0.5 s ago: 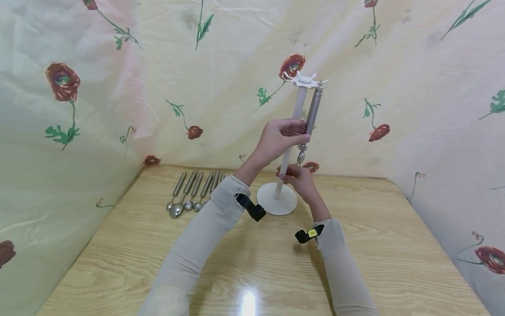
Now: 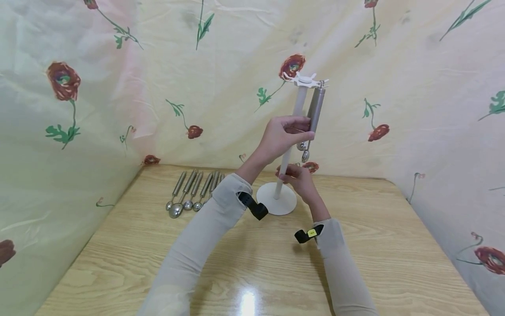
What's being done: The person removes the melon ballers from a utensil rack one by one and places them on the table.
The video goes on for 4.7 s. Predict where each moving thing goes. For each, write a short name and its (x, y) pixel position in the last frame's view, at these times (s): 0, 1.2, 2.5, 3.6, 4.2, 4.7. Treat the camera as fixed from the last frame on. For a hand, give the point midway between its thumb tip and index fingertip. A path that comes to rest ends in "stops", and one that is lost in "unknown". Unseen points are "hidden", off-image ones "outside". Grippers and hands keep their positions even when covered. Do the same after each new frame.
steel melon baller with small oval scoop: (316, 121) (302, 140) (249, 160) (232, 185) stops
left hand: (321, 128) (308, 145) (256, 164) (241, 185) stops

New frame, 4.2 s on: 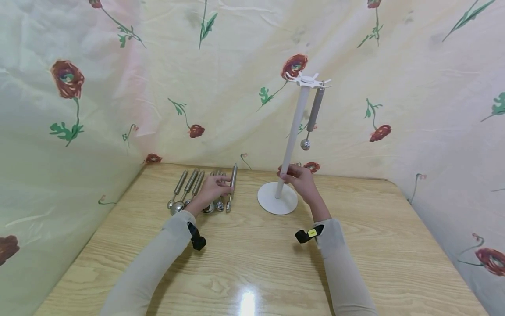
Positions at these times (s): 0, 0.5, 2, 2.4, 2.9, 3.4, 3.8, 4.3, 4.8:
steel melon baller with small oval scoop: (233, 187) (233, 188) (248, 195) stops
left hand: (241, 185) (242, 186) (244, 185) (244, 183) (248, 176) (271, 157) (298, 138) (317, 127) (322, 125)

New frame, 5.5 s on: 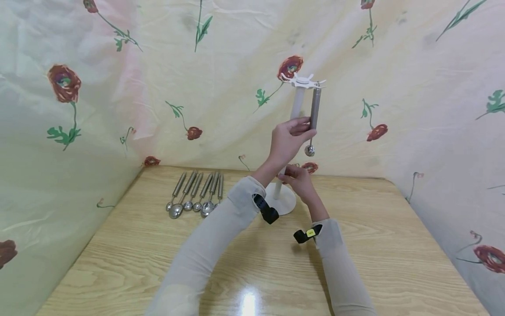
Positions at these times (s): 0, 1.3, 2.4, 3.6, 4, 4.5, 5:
steel melon baller with round scoop: (314, 120) (318, 119) (291, 143) (240, 173) (236, 182) (234, 187) (233, 190)
left hand: (322, 126) (324, 123) (296, 148) (248, 177) (245, 185) stops

